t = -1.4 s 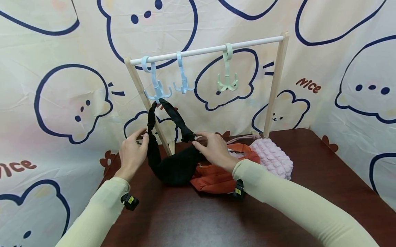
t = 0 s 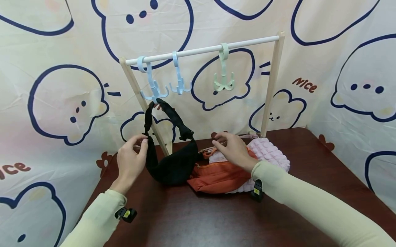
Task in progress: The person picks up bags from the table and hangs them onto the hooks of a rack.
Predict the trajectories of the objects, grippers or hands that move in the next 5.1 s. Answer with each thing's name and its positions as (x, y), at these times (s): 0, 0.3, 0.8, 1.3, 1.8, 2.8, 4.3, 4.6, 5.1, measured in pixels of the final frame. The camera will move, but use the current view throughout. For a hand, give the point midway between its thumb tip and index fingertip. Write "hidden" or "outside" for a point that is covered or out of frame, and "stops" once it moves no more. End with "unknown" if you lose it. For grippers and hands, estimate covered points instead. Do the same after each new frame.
left hand: (142, 138) (148, 141) (161, 148) (175, 155) (185, 159) (199, 164) (192, 157) (190, 156) (193, 154)
right hand: (209, 140) (214, 140) (219, 142) (224, 144) (228, 146) (229, 147) (233, 147) stops

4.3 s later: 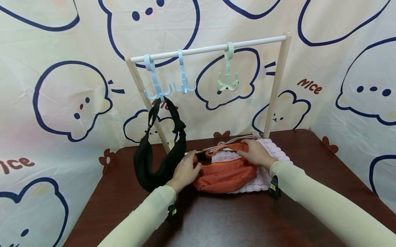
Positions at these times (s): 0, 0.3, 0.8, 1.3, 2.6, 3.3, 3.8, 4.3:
orange waist bag: (224, 176) (224, 176) (224, 176) (225, 176) (225, 177) (225, 179) (224, 182) (225, 185)
left hand: (195, 156) (193, 155) (196, 154) (196, 155) (197, 162) (197, 164) stops
right hand: (236, 147) (236, 145) (236, 144) (236, 145) (237, 150) (237, 152) (237, 155) (236, 156)

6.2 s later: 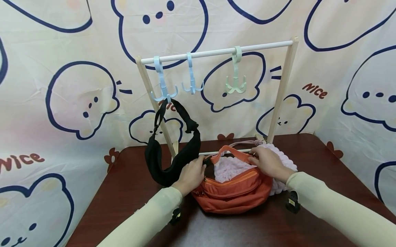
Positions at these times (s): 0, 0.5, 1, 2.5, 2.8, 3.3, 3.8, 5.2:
orange waist bag: (233, 195) (234, 197) (236, 199) (236, 204) (237, 205) (237, 205) (237, 204) (235, 199)
left hand: (202, 163) (204, 161) (204, 161) (203, 160) (203, 159) (205, 158) (206, 157) (206, 150)
right hand: (245, 157) (248, 157) (251, 158) (256, 160) (258, 160) (259, 159) (260, 157) (257, 148)

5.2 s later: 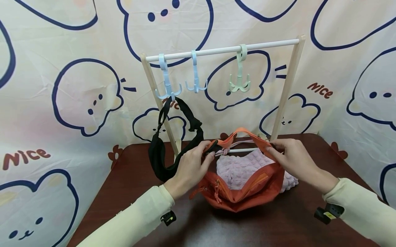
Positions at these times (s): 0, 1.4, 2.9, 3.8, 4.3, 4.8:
orange waist bag: (238, 198) (232, 188) (227, 183) (223, 181) (220, 179) (218, 178)
left hand: (210, 148) (205, 139) (199, 131) (197, 130) (196, 127) (195, 125)
right hand: (261, 148) (258, 142) (251, 136) (246, 136) (243, 132) (241, 130)

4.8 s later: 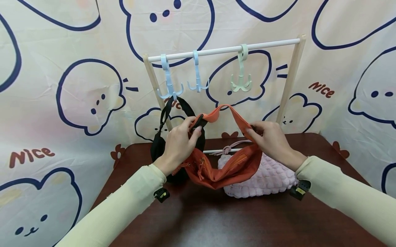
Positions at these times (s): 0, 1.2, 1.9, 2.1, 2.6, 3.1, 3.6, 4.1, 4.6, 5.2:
orange waist bag: (220, 176) (217, 174) (216, 172) (216, 172) (216, 172) (216, 171) (214, 169) (210, 166) (206, 163) (202, 159)
left hand: (196, 124) (192, 121) (188, 118) (187, 117) (186, 117) (184, 116) (181, 113) (177, 108) (174, 103) (171, 99)
right hand: (242, 130) (240, 124) (238, 122) (238, 120) (238, 118) (238, 115) (236, 113) (231, 109) (228, 106) (224, 104)

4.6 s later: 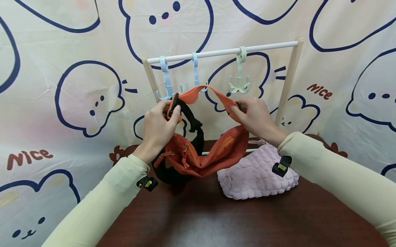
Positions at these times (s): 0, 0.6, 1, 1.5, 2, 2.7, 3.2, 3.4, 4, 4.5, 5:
orange waist bag: (205, 164) (201, 161) (199, 159) (197, 159) (197, 160) (198, 163) (199, 164) (199, 165) (201, 165) (203, 165) (205, 163)
left hand: (173, 105) (170, 101) (168, 98) (166, 98) (168, 101) (171, 107) (174, 111) (175, 112) (179, 113) (183, 114) (187, 118)
right hand: (227, 108) (223, 105) (220, 104) (216, 104) (216, 107) (216, 111) (216, 112) (215, 113) (213, 114) (212, 116) (210, 117)

